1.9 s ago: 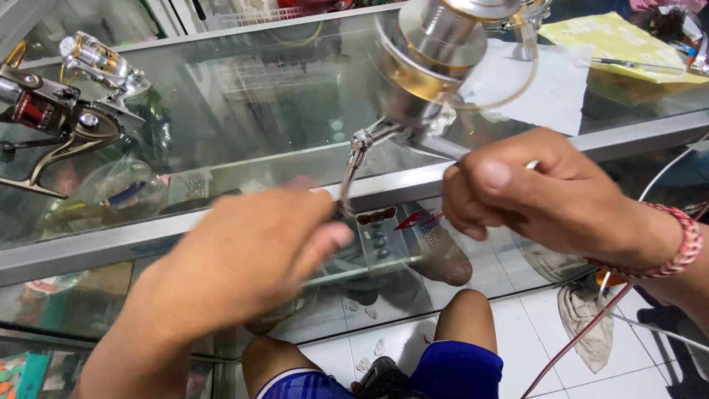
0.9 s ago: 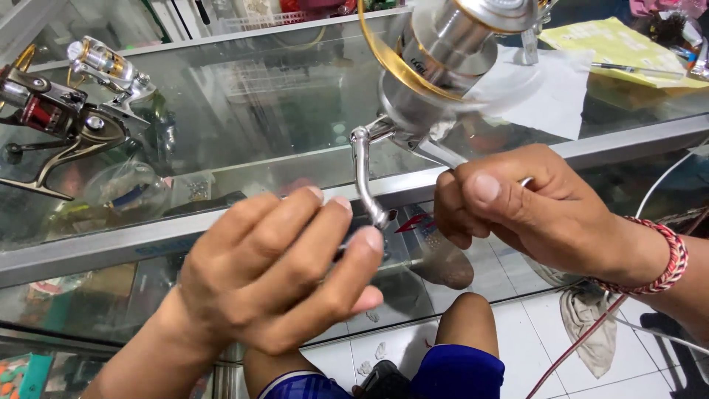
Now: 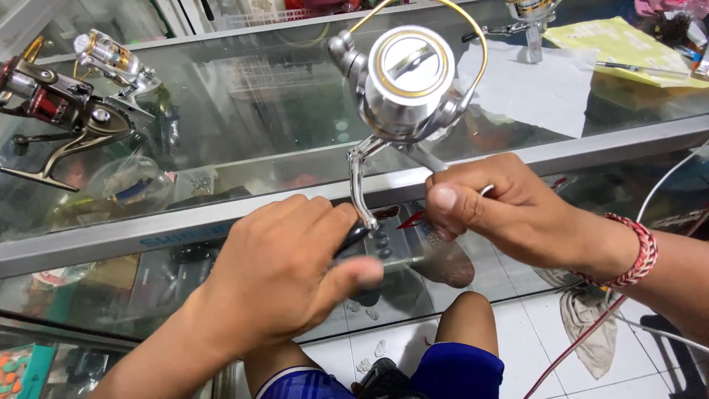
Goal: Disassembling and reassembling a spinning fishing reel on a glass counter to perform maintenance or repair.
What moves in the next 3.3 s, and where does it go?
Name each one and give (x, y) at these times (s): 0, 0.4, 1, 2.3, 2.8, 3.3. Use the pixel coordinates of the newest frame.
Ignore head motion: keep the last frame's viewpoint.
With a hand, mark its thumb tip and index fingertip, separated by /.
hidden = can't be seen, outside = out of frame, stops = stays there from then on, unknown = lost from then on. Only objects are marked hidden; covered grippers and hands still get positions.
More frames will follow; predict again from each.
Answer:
larger silver and gold spinning reel: (408, 98) (349, 184) (354, 176) (361, 87) (377, 71) (346, 74)
left hand: (377, 271)/(352, 225) (386, 226)/(332, 111) (344, 197)/(366, 139) (346, 119)/(375, 90) (389, 44)/(374, 2) (341, 67)/(342, 39)
right hand: (435, 194)/(459, 241) (397, 275)/(445, 279) (419, 196)/(397, 164) (387, 201)/(373, 185) (371, 159)/(367, 150) (377, 153)/(363, 114)

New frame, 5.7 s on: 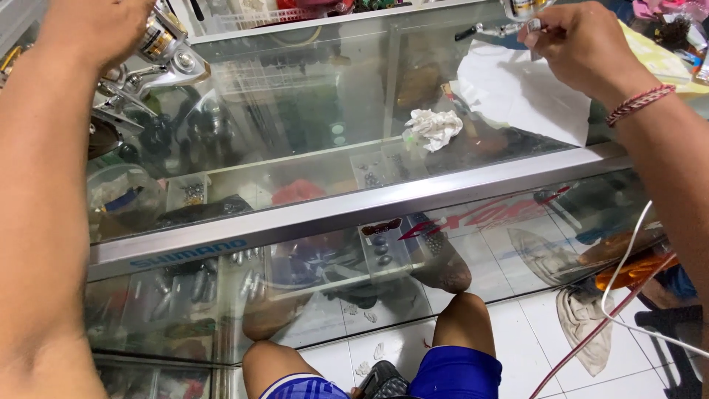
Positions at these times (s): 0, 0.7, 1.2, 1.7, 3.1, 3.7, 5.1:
smaller silver and gold spinning reel: (525, 9) (323, 112) (323, 71) (312, 99) (303, 74) (304, 44) (286, 73)
silver reel spool: hidden (319, 99) (331, 56) (325, 91) (337, 98) (340, 66) (328, 104)
round silver drag knob: hidden (314, 95) (331, 46) (329, 81) (348, 92) (356, 59) (343, 103)
right hand: (531, 34)/(525, 41) (393, 171)/(373, 173) (365, 158)/(351, 150) (371, 141)/(354, 140) (351, 73)/(340, 78) (360, 59)/(354, 55) (347, 92)/(342, 91)

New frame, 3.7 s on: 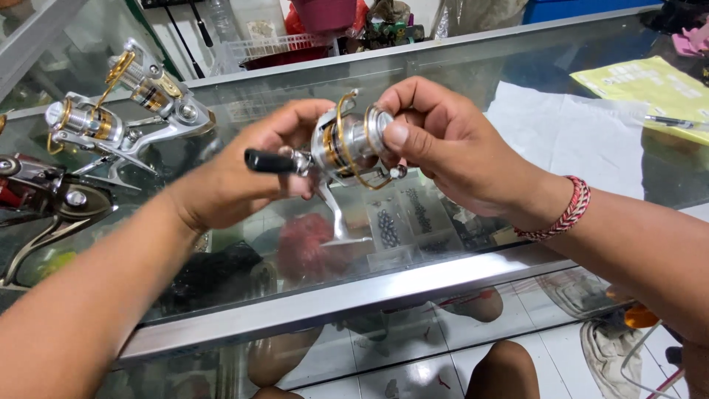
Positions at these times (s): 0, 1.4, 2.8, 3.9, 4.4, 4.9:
smaller silver and gold spinning reel: (329, 153) (312, 176) stops
silver reel spool: (363, 137) (349, 178) stops
round silver drag knob: (383, 130) (367, 179) (370, 179) (378, 182) stops
left hand: (315, 182)/(349, 123) (299, 116)/(297, 170) (283, 116)/(304, 149) (286, 118)/(309, 144) (285, 117)/(308, 146) (287, 117)/(305, 149)
right hand: (390, 136)/(381, 125) (372, 168)/(365, 165) (370, 192)/(372, 169) (371, 190)/(377, 166) (384, 177)/(378, 165) (371, 193)/(377, 166)

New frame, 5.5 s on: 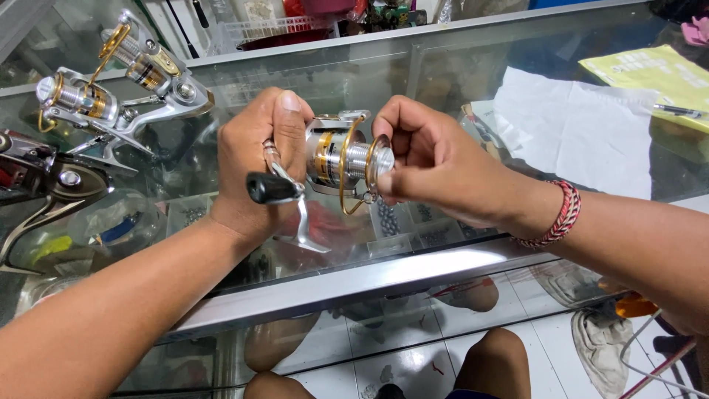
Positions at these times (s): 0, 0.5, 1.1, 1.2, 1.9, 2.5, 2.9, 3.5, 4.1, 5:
smaller silver and gold spinning reel: (317, 155) (314, 154) (307, 154) (307, 154) (306, 153) (310, 151) (306, 151) (302, 145) stops
silver reel spool: (359, 161) (357, 159) (348, 159) (347, 159) (348, 160) (353, 157) (352, 158) (407, 130) (399, 139) (414, 95)
round silver drag knob: (384, 162) (381, 159) (372, 159) (370, 156) (372, 160) (379, 159) (381, 157) (421, 111) (409, 118) (439, 125)
left hand: (290, 96)/(308, 131) (286, 96)/(305, 130) (285, 98)/(301, 138) (285, 102)/(300, 140) (280, 97)/(299, 134) (287, 105)/(302, 141) (279, 101)/(293, 136) (273, 98)/(285, 134) stops
right hand: (377, 175)/(381, 149) (390, 169)/(380, 147) (370, 175)/(371, 146) (367, 180)/(369, 145) (379, 163)/(374, 146) (358, 188)/(368, 141) (364, 188)/(366, 140) (398, 138)/(407, 99) (402, 118)/(404, 114) (413, 118)/(408, 103)

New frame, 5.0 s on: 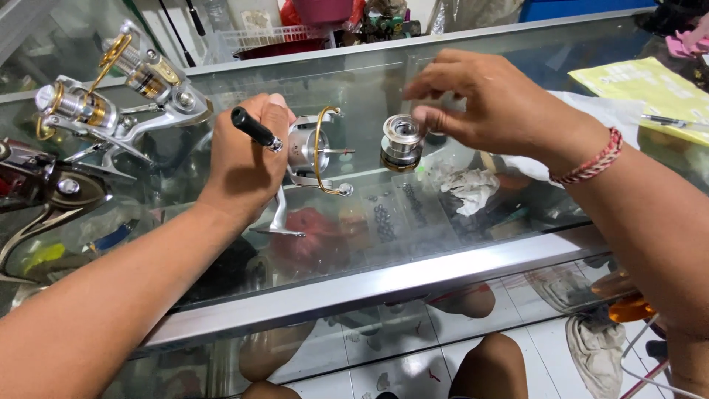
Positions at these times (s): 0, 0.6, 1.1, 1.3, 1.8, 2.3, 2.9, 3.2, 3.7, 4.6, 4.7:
smaller silver and gold spinning reel: (301, 151) (309, 157) (326, 165) (329, 168) (302, 150) (302, 147) (293, 121) (325, 116) (448, 193) (480, 289) (497, 247)
left hand: (276, 105)/(286, 142) (299, 103)/(280, 154) (318, 103)/(295, 156) (322, 106)/(296, 158) (296, 95)/(281, 147) (288, 87)/(266, 144) (248, 63)/(271, 112) (265, 77)/(323, 99) (395, 338)/(356, 235) (334, 342)/(316, 338) (361, 356)/(325, 358)
right hand: (413, 127)/(408, 112) (370, 160)/(373, 155) (359, 185)/(349, 163) (360, 178)/(348, 170) (376, 168)/(370, 166) (388, 140)/(377, 138) (371, 190)/(366, 176) (367, 286)/(306, 241) (510, 288)/(530, 325) outside outside

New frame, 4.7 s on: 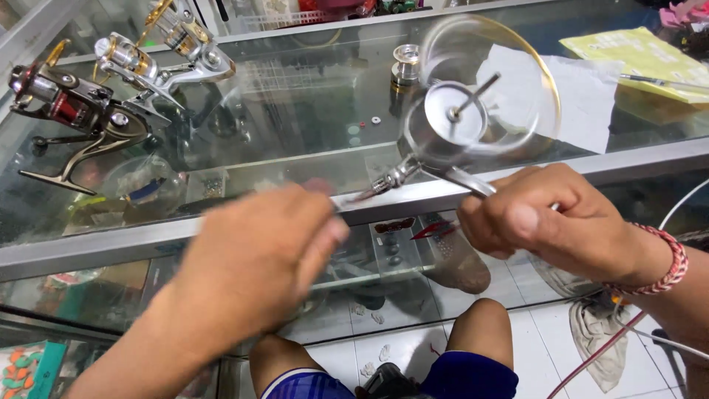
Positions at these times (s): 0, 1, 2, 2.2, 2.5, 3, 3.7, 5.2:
smaller silver and gold spinning reel: (443, 127) (447, 122) (471, 85) (459, 97) (442, 112) (421, 133) (362, 169) (299, 91)
left hand: (344, 230)/(316, 234) (343, 261)/(345, 233) (376, 147)/(396, 114) (358, 117)/(375, 67) (352, 187)/(353, 127) (367, 219)/(363, 182) (349, 172)/(365, 182) (281, 52)/(306, 91)
right hand: (507, 216)/(543, 247) (520, 219)/(548, 259) (530, 167)/(558, 212) (517, 180)/(551, 217) (492, 181)/(527, 219) (449, 235)/(479, 267) (421, 191)/(418, 197) (454, 141)/(434, 127)

